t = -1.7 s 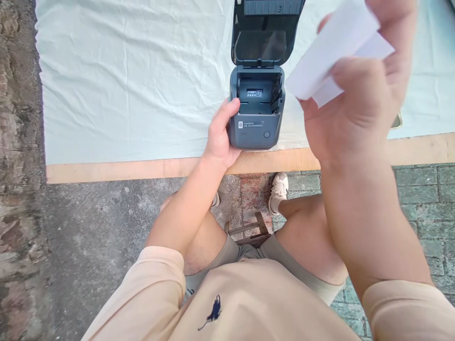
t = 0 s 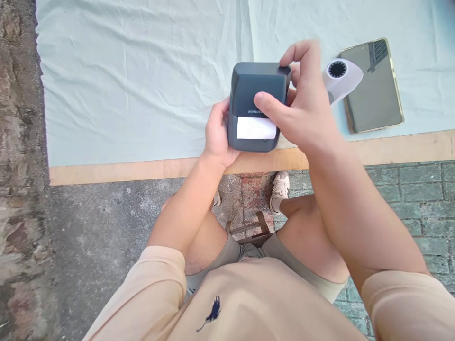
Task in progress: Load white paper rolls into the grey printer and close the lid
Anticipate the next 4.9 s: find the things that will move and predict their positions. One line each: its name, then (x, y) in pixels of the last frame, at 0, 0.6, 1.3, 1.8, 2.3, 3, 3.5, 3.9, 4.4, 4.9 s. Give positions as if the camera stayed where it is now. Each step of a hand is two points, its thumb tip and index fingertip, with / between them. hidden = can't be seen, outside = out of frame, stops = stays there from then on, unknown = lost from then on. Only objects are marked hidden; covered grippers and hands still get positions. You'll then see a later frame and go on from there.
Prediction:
grey label printer: (257, 106) (262, 109) (247, 104) (249, 103) (249, 104) (255, 109) (258, 108) (264, 108) stops
white paper roll with small core: (256, 128) (265, 104) (330, 80) (289, 108) (306, 118) stops
white paper roll with large black core: (337, 78) (337, 78) (337, 78) (337, 78) (335, 76) (269, 94) (263, 108) (267, 116) (264, 136) (261, 135)
left hand: (229, 93)/(249, 100) (243, 101)/(253, 101) (223, 93)/(241, 95) (223, 92)/(243, 91) (225, 94)/(243, 95) (245, 102)/(252, 96) (251, 108)/(253, 95) (260, 130)/(256, 93) (262, 121)/(257, 91) (236, 98)/(250, 94)
right hand: (261, 102)/(278, 71) (285, 84)/(288, 87) (324, 89)/(321, 58) (279, 125)/(286, 95) (321, 87)/(355, 55) (277, 103)/(257, 84) (256, 129)/(261, 130) (326, 39)/outside (268, 115)/(270, 79) (267, 124)/(264, 80)

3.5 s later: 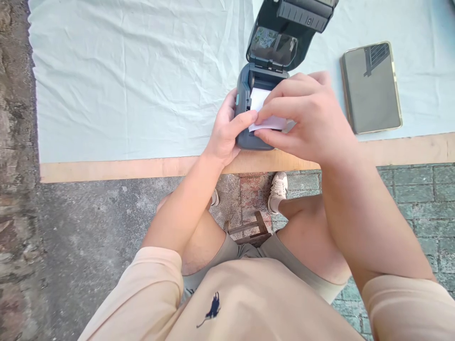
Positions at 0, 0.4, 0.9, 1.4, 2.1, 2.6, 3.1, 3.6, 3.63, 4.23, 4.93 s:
grey label printer: (260, 107) (267, 107) (266, 108) (264, 109) (265, 112) (250, 103) (252, 104) (253, 105) (253, 105) (251, 103) (255, 104)
white paper roll with small core: (308, 118) (308, 118) (308, 118) (308, 118) (308, 118) (308, 118) (308, 118) (300, 117) (300, 113) (314, 84) (313, 89)
white paper roll with large black core: (267, 107) (271, 114) (269, 135) (264, 134) (276, 112) (378, 38) (349, 77) stops
left hand: (253, 107)/(255, 93) (262, 129)/(259, 92) (265, 120)/(260, 89) (239, 97)/(252, 93) (258, 110)/(263, 92) (223, 91)/(241, 93) (225, 93)/(242, 93) (226, 93)/(245, 91) (226, 93)/(244, 91) (225, 93)/(242, 92) (237, 91)/(247, 90)
right hand: (258, 129)/(263, 129) (333, 37)/outside (270, 114)/(273, 78) (270, 123)/(268, 79) (280, 116)/(269, 100) (371, 43)/(361, 43) (345, 96)/(350, 53) (299, 123)/(291, 103) (300, 120)/(293, 97) (320, 93)/(319, 65) (318, 90)/(308, 75)

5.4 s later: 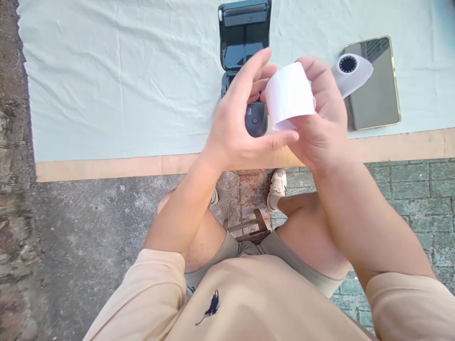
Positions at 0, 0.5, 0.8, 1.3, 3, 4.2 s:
white paper roll with small core: (289, 95) (277, 108) (264, 122) (287, 111) (252, 76) (278, 124)
left hand: (291, 143)/(277, 56) (237, 52)/(248, 35) (249, 4)/(274, 32) (246, 26)/(265, 59) (236, 62)/(255, 68) (274, 115)/(275, 89)
right hand: (288, 109)/(295, 73) (271, 129)/(284, 92) (261, 145)/(261, 116) (270, 134)/(277, 96) (270, 135)/(278, 114) (265, 133)/(275, 105)

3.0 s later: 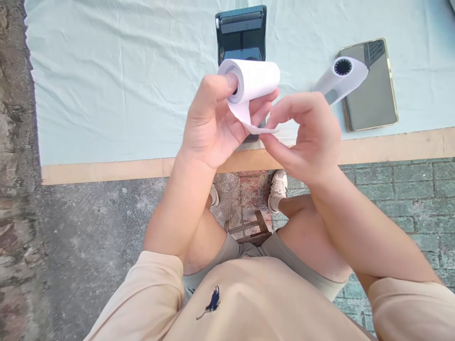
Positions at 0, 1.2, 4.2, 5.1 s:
grey label printer: (242, 55) (242, 55) hidden (239, 93)
white paper roll with small core: (249, 81) (276, 126) (235, 87) (239, 85)
left hand: (232, 68)/(252, 73) (270, 118)/(272, 93) unknown
right hand: (267, 137)/(274, 117) (263, 135)/(271, 108) (226, 90)/(231, 87) (244, 80)/(243, 94)

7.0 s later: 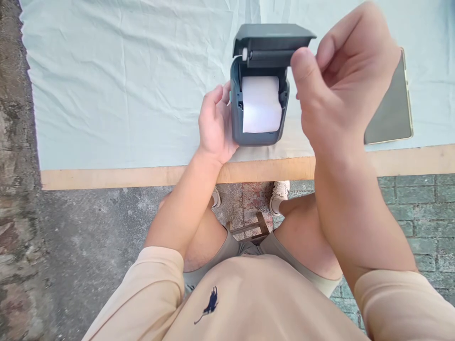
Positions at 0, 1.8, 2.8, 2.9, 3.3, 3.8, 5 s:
grey label printer: (259, 102) (249, 97) (252, 96) (253, 96) (259, 102) stops
white paper roll with small core: (261, 101) (297, 94) stops
white paper roll with large black core: (353, 88) (353, 88) (324, 106) (335, 92) (273, 84) (277, 64) (341, 26)
left hand: (225, 82)/(250, 83) (227, 87)/(240, 85) (233, 87)/(243, 82) (236, 87)/(244, 80) (247, 95)/(247, 71) (244, 94)/(244, 71) (241, 90)/(242, 76)
right hand: (297, 58)/(317, 80) (382, 70)/(413, 38) (312, 114)/(321, 92) (316, 102)/(328, 79) (258, 89)/(263, 75) (295, 58)/(268, 45) (354, 15)/(346, 3)

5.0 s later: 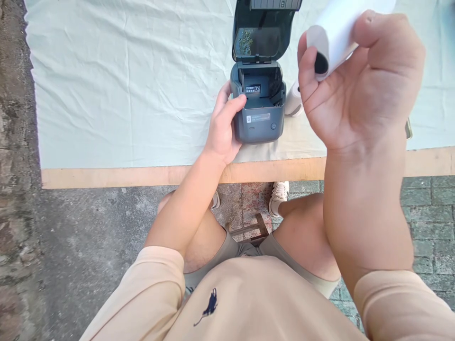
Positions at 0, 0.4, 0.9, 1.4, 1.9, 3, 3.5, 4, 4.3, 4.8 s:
grey label printer: (258, 102) (260, 103) (262, 106) (257, 102) (264, 103) (268, 109) (265, 107) (263, 105) (263, 104) (266, 106)
white paper roll with large black core: (341, 33) (313, 39) (271, 92) (257, 97) (267, 121) (264, 136) (261, 134) (260, 130) (260, 128) (267, 105)
left hand: (244, 92)/(245, 79) (246, 94)/(247, 76) (246, 101)/(251, 72) (243, 92)/(251, 82) (259, 122)/(253, 82) (253, 99)/(257, 82) (234, 97)/(250, 82) (238, 90)/(255, 79) (238, 94)/(250, 77) (233, 87)/(255, 79)
right hand: (353, 24)/(346, 13) (306, 68)/(326, 29) (272, 103)/(267, 86) (262, 108)/(261, 115) (315, 59)/(313, 48) (270, 113)/(276, 68) (267, 110)/(281, 68) (277, 99)/(286, 57) (287, 107)/(288, 52) (310, 64)/(320, 74)

